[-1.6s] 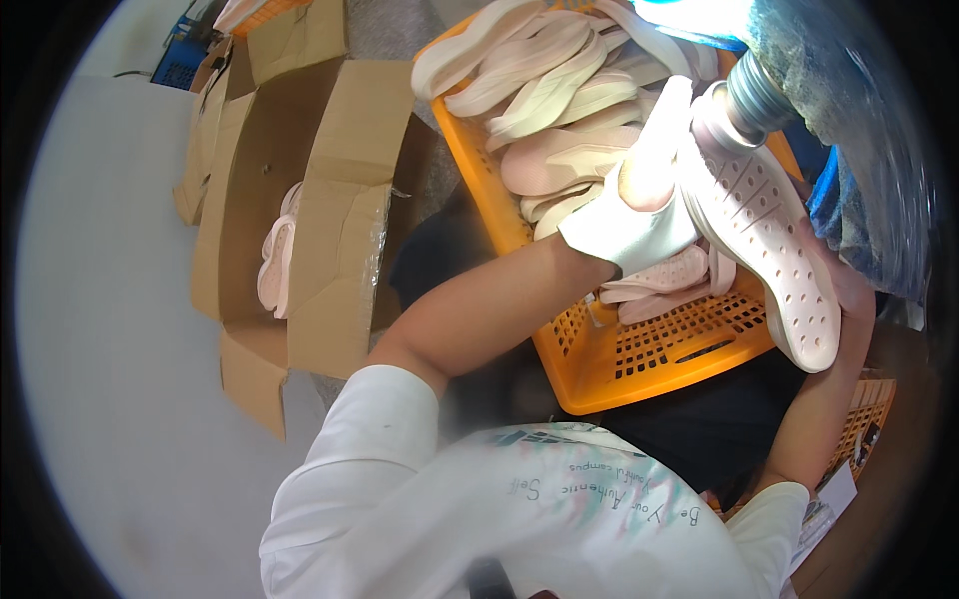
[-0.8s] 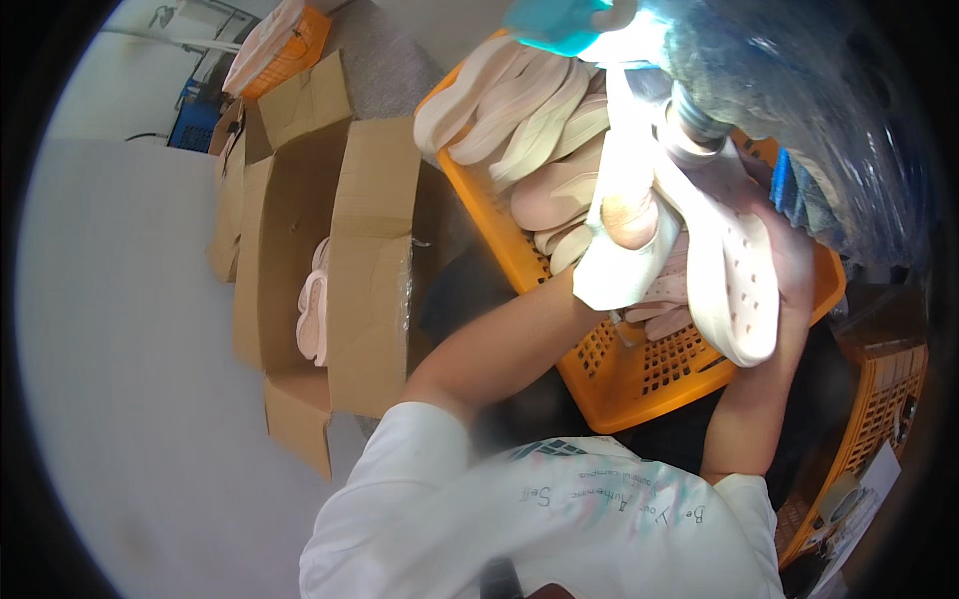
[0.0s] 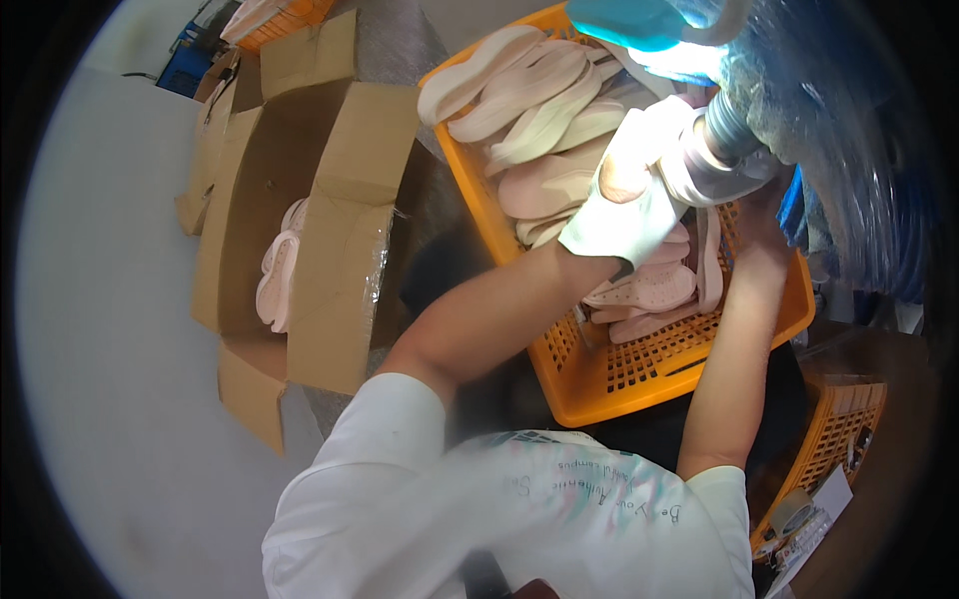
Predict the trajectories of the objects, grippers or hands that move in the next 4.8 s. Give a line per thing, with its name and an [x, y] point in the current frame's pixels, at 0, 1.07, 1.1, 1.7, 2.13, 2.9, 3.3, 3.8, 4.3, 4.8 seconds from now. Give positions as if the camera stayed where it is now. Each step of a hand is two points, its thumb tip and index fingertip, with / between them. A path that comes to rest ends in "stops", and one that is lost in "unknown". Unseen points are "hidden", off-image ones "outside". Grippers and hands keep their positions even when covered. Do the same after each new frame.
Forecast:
pale pink perforated shoe sole: [704, 168] [681, 142] [680, 139] [558, 116] [353, 145] [288, 223] stops
pale pink perforated shoe sole: hidden hidden hidden hidden hidden [675, 194] [695, 194] [734, 223] [733, 234] [737, 239]
left hand: [666, 123]/[704, 112] [617, 82]/[637, 74] [612, 80]/[632, 72] [471, 56]/[519, 38] [320, 74]/[385, 12] [602, 96]/[627, 69] [622, 85]/[647, 63] [661, 121]/[708, 122] [668, 124]/[712, 122] [682, 144]/[717, 131]
right hand: [772, 162]/[771, 137] [736, 219]/[731, 184] [730, 210]/[728, 176] [649, 225]/[649, 194] [649, 232]/[653, 207] [724, 275]/[725, 243] [755, 265]/[752, 226] [791, 217]/[785, 194] [776, 239]/[770, 219] [781, 247]/[785, 238]

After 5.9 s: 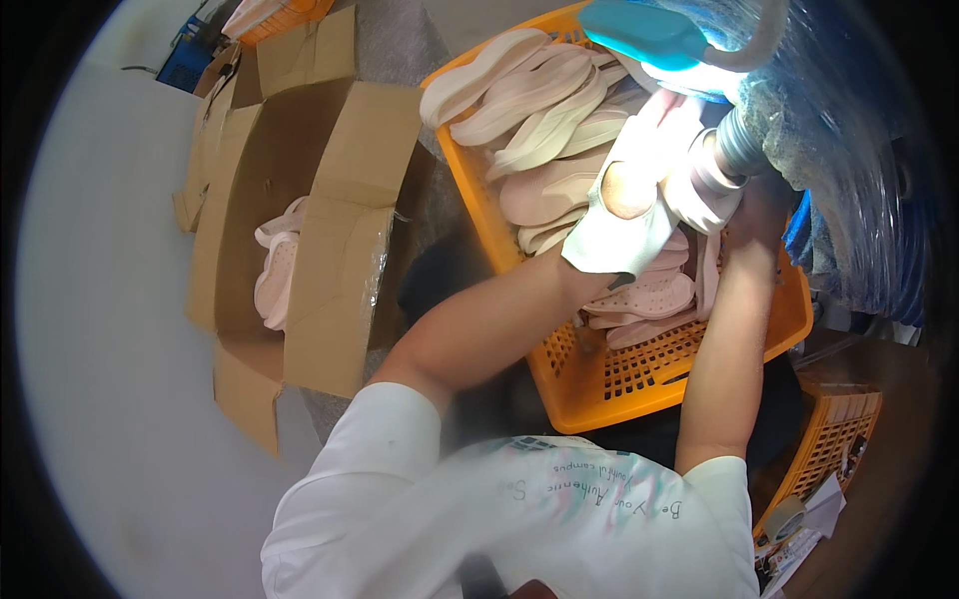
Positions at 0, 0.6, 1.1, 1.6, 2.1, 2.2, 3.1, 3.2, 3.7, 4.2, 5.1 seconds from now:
pale pink perforated shoe sole: [697, 172] [718, 265] [710, 202] [664, 132] [312, 128] [280, 190] [254, 273] stops
pale pink perforated shoe sole: hidden hidden hidden hidden hidden hidden [688, 227] [717, 246] [698, 230] [725, 247] [727, 264]
left hand: [674, 134]/[688, 84] [706, 176]/[714, 154] [678, 116]/[689, 107] [602, 73]/[621, 69] [532, 68]/[554, 67] [552, 81]/[574, 84] [646, 128]/[668, 114] [667, 142]/[689, 129] [604, 104]/[657, 104] [663, 144]/[703, 146] [686, 166]/[709, 140]
right hand: [767, 148]/[748, 111] [728, 375]/[758, 333] [751, 280]/[744, 226] [710, 205]/[711, 169] [661, 200]/[678, 190] [650, 168]/[667, 171] [736, 294]/[733, 270] [761, 307]/[760, 279] [744, 241]/[734, 205] [762, 253]/[755, 228] [769, 286]/[750, 254]

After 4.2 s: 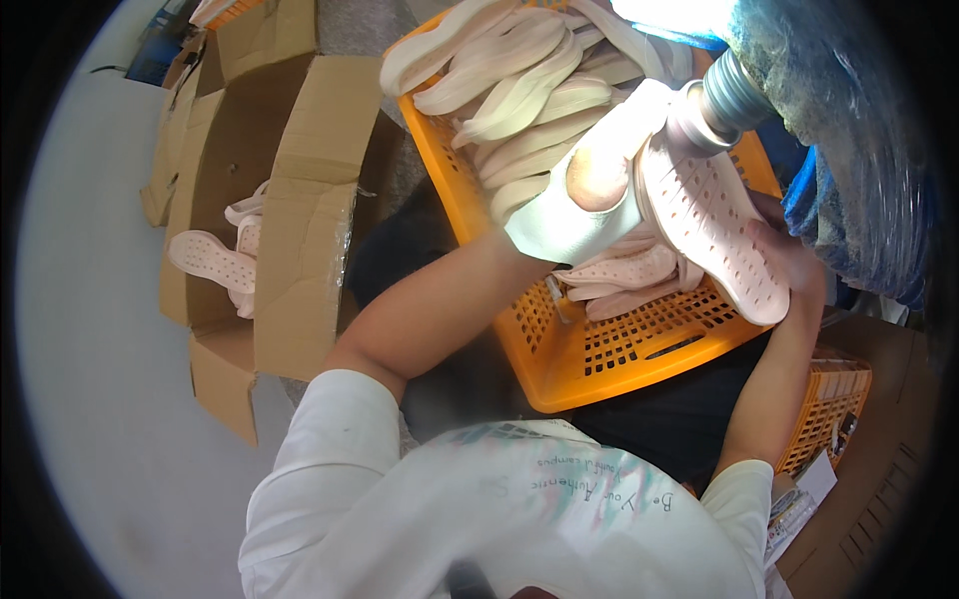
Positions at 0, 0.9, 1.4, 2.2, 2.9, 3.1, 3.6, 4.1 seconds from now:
pale pink perforated shoe sole: [709, 214] [713, 231] [675, 209] [717, 230] [682, 128] [650, 98] [591, 102] [276, 151]
left hand: [638, 100]/[683, 103] [665, 124]/[690, 99] [646, 121]/[669, 85] [657, 90]/[684, 88] [608, 37]/[629, 36] [591, 23]/[612, 24] [516, 26]/[540, 25] [385, 51]/[413, 44]
right hand: [748, 222]/[740, 196] [758, 256]/[736, 222] [707, 159]/[683, 128] [739, 338]/[762, 301] [742, 201]/[716, 157] [704, 175]/[694, 134] [640, 205]/[644, 148] [651, 229]/[654, 214]

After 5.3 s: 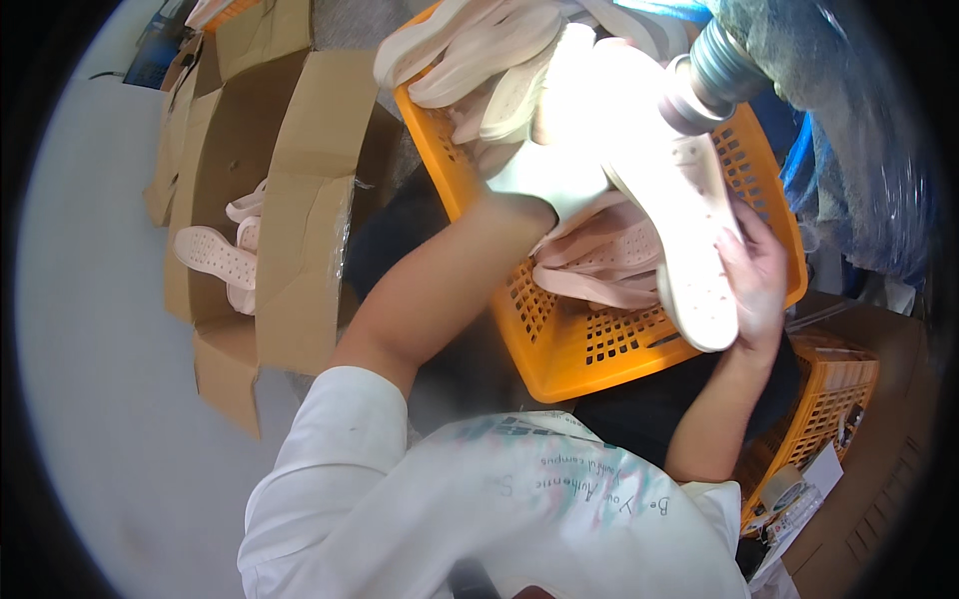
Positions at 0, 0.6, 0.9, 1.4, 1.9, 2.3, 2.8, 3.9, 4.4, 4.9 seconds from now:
pale pink perforated shoe sole: [667, 192] [710, 189] [720, 204] [723, 207] [721, 198] [711, 219] [675, 133] [691, 185] [649, 84] [609, 111]
left hand: [566, 43]/[626, 56] [605, 67]/[668, 86] [638, 81]/[688, 90] [627, 87]/[674, 84] [646, 81]/[698, 100] [654, 104]/[686, 97] [645, 68]/[647, 35] [649, 72]/[665, 56] outside [521, 56]/[565, 61]
right hand: [720, 238]/[715, 195] [762, 212]/[768, 200] [772, 219]/[772, 199] [787, 230]/[784, 206] [777, 249]/[760, 212] [758, 215]/[733, 183] [689, 115]/[695, 90] [712, 287]/[730, 216] [705, 157]/[696, 115] [665, 205]/[682, 165]

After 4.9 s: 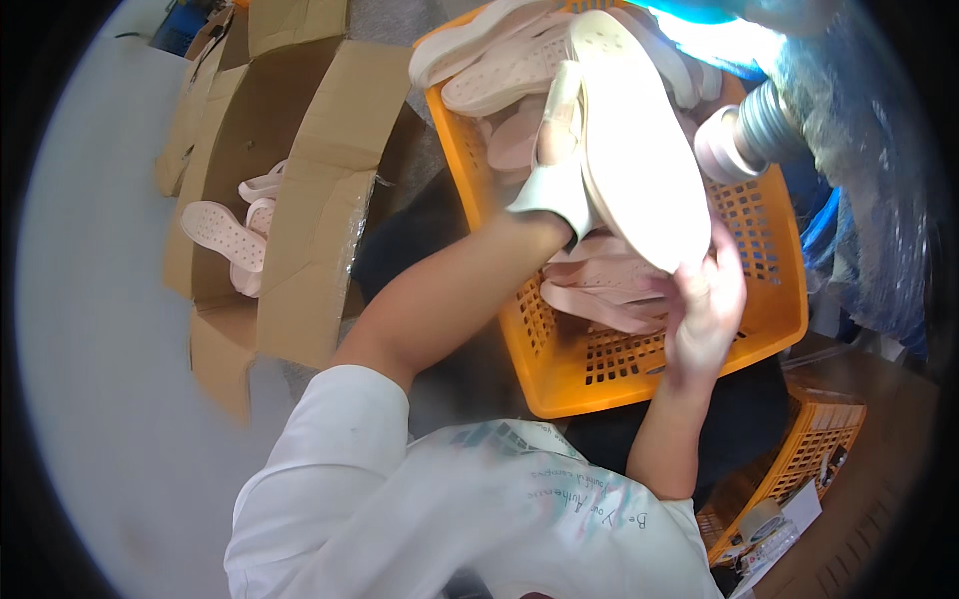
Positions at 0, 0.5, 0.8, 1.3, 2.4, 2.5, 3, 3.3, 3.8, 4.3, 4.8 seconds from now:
pale pink perforated shoe sole: [641, 142] [659, 272] [561, 155] [466, 93] [260, 137] [280, 121] hidden hidden hidden hidden hidden
pale pink perforated shoe sole: [599, 308] [599, 308] [599, 308] [592, 304] [626, 305] [641, 341] [702, 217] [714, 208] [731, 240] [734, 245] [743, 265]
left hand: [564, 76]/[603, 85] [600, 114]/[671, 146] [498, 67]/[582, 76] [328, 29]/outside [559, 108]/[576, 100] [665, 247]/[676, 236] [616, 79]/[655, 99] [617, 55]/[662, 76] [674, 122]/[715, 124] [675, 131]/[713, 125] [682, 126]/[722, 138]
right hand: [688, 244]/[705, 204] [676, 419]/[728, 349] [629, 255]/[618, 239] [603, 332]/[605, 292] [654, 322]/[647, 300] [669, 342]/[667, 322] [752, 305]/[754, 272] [773, 289]/[770, 252] [777, 247]/[775, 217] [773, 263]/[764, 234] [795, 273]/[789, 254]

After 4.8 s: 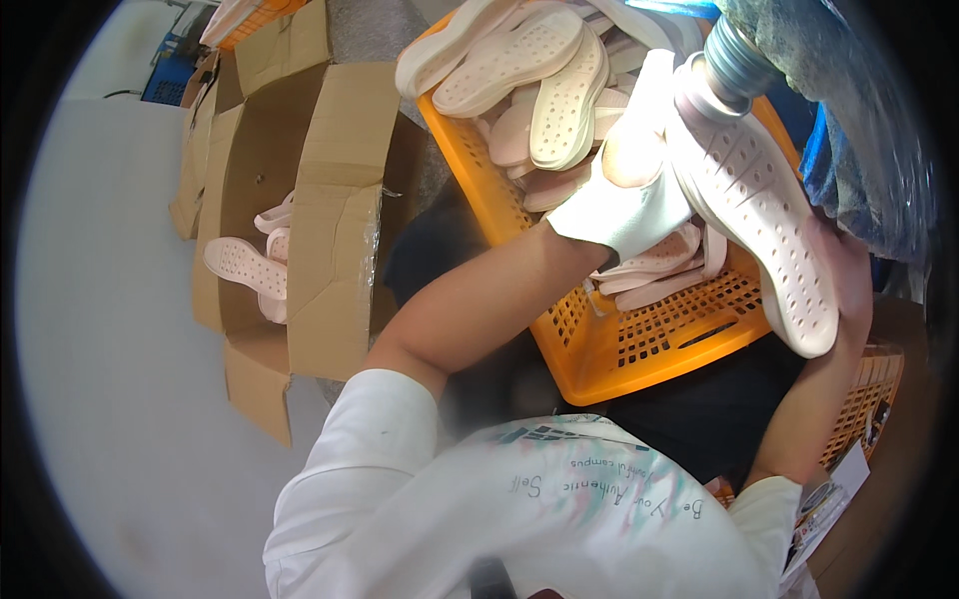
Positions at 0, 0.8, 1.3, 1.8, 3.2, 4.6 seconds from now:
pale pink perforated shoe sole: [754, 217] [705, 199] [702, 121] [719, 228] [637, 157] [288, 144]
left hand: [663, 86]/[707, 91] [651, 115]/[682, 116] [695, 106]/[689, 84] [716, 154]/[706, 122] [534, 55]/[594, 61] [669, 130]/[667, 125]
right hand: [810, 220]/[802, 201] [735, 143]/[722, 118] [787, 112]/[779, 84] [729, 352]/[764, 299] [698, 276]/[717, 217] [723, 181]/[716, 160]

